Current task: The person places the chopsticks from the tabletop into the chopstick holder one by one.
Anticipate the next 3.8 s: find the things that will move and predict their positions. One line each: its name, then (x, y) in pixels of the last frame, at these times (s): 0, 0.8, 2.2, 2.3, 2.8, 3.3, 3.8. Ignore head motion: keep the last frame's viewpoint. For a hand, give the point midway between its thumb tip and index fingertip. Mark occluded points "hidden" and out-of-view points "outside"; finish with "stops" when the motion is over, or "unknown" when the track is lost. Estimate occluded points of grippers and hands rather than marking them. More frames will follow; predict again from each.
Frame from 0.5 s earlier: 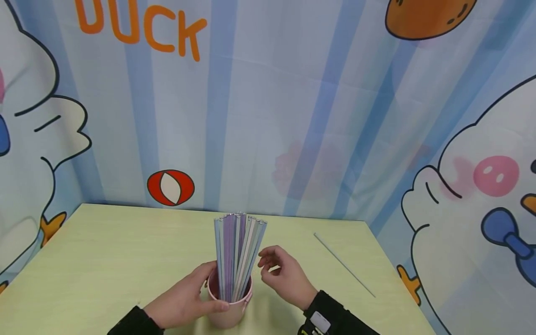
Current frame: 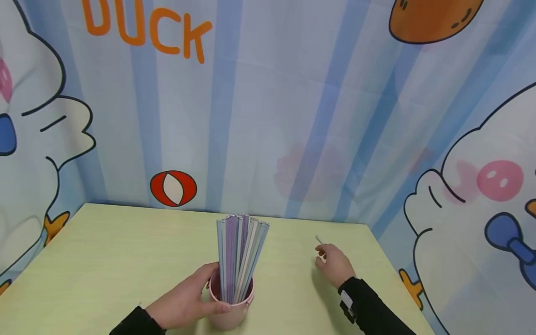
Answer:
pale green chopstick: (345, 268) (342, 265) (315, 267) (311, 264) (297, 251) (286, 232) (275, 230)
right hand: (312, 248) (329, 257) (309, 257) (305, 254) (292, 238) (285, 221) (277, 218)

